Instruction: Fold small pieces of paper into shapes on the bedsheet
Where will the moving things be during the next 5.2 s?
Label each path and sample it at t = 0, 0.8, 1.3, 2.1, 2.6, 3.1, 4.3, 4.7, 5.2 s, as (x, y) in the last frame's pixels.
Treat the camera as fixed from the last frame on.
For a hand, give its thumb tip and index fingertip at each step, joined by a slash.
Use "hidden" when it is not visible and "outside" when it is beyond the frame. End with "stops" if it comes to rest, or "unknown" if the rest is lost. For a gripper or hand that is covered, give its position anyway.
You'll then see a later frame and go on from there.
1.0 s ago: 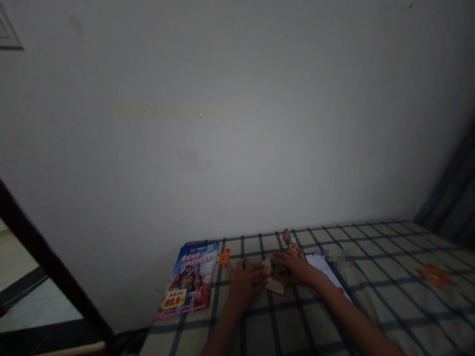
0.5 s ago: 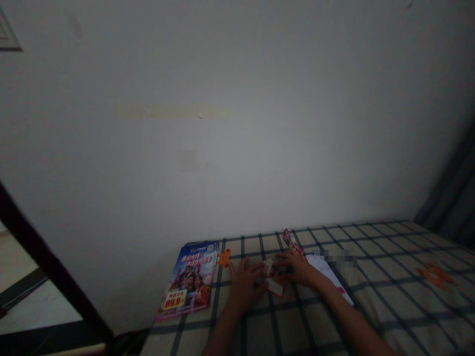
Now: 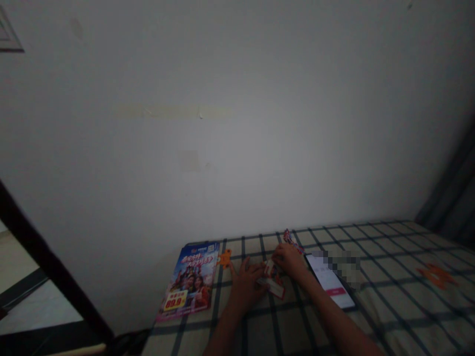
right hand: (276, 258)/(273, 259) (279, 271)/(271, 261) (281, 283)/(272, 271) (284, 282)/(279, 274) (281, 278)/(280, 278) (279, 269)/(276, 269) (273, 254)/(272, 255) (275, 258)/(273, 259) (280, 270)/(278, 274)

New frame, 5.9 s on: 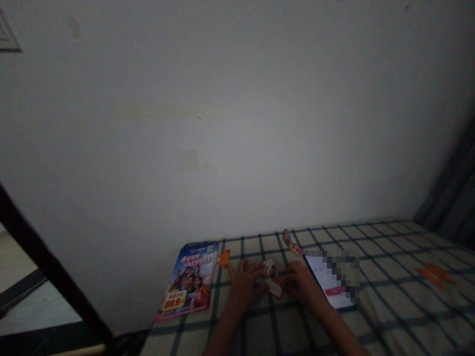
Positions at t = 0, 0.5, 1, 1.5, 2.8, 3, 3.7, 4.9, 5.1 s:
folded red and blue printed paper: (271, 277) (267, 272) (265, 270) (263, 269) (264, 268) (264, 268) (264, 273) stops
left hand: (269, 289)/(268, 272) (268, 284)/(267, 270) (267, 284)/(266, 268) (266, 282)/(266, 268) (264, 276)/(265, 273) (264, 275)/(265, 274) (261, 270)/(263, 263) (263, 270)/(265, 269) (263, 273)/(263, 271)
right hand: (285, 284)/(284, 287) (283, 278)/(272, 274) (273, 283)/(268, 271) (274, 283)/(264, 271) (272, 280)/(267, 274) (272, 274)/(270, 273) (271, 264)/(272, 265) (273, 269)/(269, 267) (272, 268)/(268, 266)

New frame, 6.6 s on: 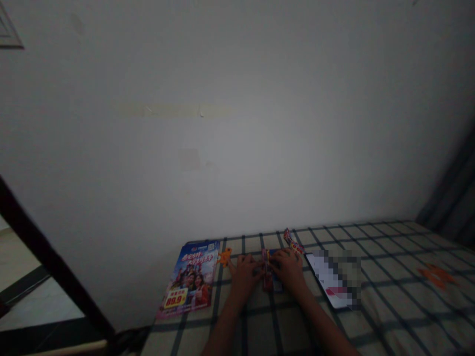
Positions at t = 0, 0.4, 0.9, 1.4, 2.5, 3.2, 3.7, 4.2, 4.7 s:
left hand: (265, 271)/(265, 265) (264, 273)/(265, 265) (264, 272)/(265, 265) (264, 272)/(265, 265) (268, 280)/(266, 271) stops
right hand: (270, 264)/(269, 260) (273, 272)/(269, 261) (271, 285)/(269, 265) (274, 294)/(269, 266) (276, 280)/(271, 277) (272, 261)/(267, 259) (275, 259)/(270, 254) (270, 260)/(270, 260) (272, 270)/(270, 261)

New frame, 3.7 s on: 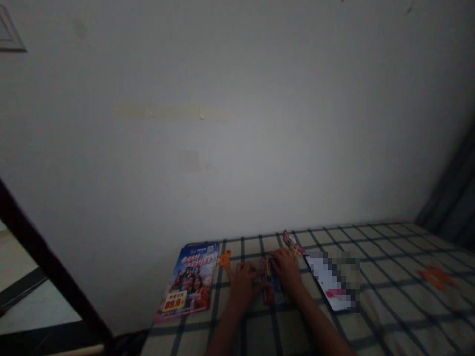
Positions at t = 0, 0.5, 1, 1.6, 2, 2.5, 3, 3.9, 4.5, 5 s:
left hand: (268, 284)/(266, 274) (266, 282)/(264, 273) (266, 284)/(264, 272) (265, 283)/(263, 272) (266, 284)/(263, 272) (265, 283)/(263, 271) (263, 282)/(262, 271) (263, 282)/(262, 272) (258, 279)/(257, 268) (255, 275)/(258, 266)
right hand: (274, 261)/(269, 256) (270, 262)/(269, 262) (272, 272)/(269, 263) (272, 290)/(270, 268) (272, 303)/(270, 271) (273, 303)/(271, 272) (274, 279)/(272, 278) (271, 260)/(268, 258) stops

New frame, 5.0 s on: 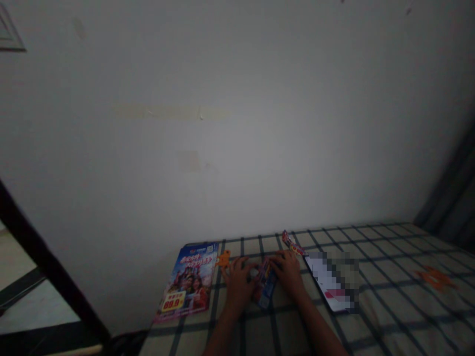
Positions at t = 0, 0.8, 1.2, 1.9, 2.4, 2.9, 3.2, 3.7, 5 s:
folded red and blue printed paper: (265, 284) (277, 249) (262, 256) (265, 269) (264, 271) stops
left hand: (254, 275)/(257, 266) (250, 270)/(244, 253) (246, 264)/(245, 254) (256, 272)/(255, 264) (257, 273)/(255, 264) (256, 276)/(258, 264) (258, 278)/(260, 266) stops
right hand: (272, 262)/(270, 258) (290, 255)/(288, 252) (273, 268)/(268, 266) (273, 267)/(267, 260) (275, 263)/(271, 260) (276, 265)/(273, 264) (276, 265)/(276, 262) (276, 266)/(276, 266) (273, 274)/(269, 274)

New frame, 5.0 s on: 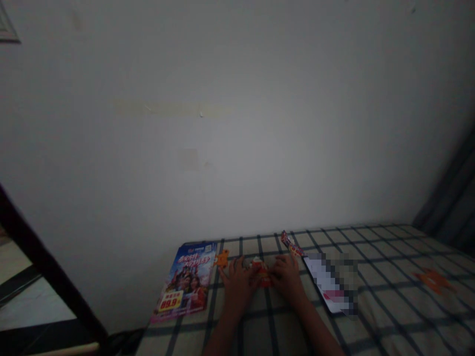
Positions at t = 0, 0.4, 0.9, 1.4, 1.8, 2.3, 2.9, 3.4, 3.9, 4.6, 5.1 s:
folded red and blue printed paper: (263, 273) (261, 272) (260, 270) (257, 265) stops
right hand: (271, 274)/(267, 274) (274, 267)/(270, 262) (271, 271)/(266, 265) (267, 275)/(266, 272) stops

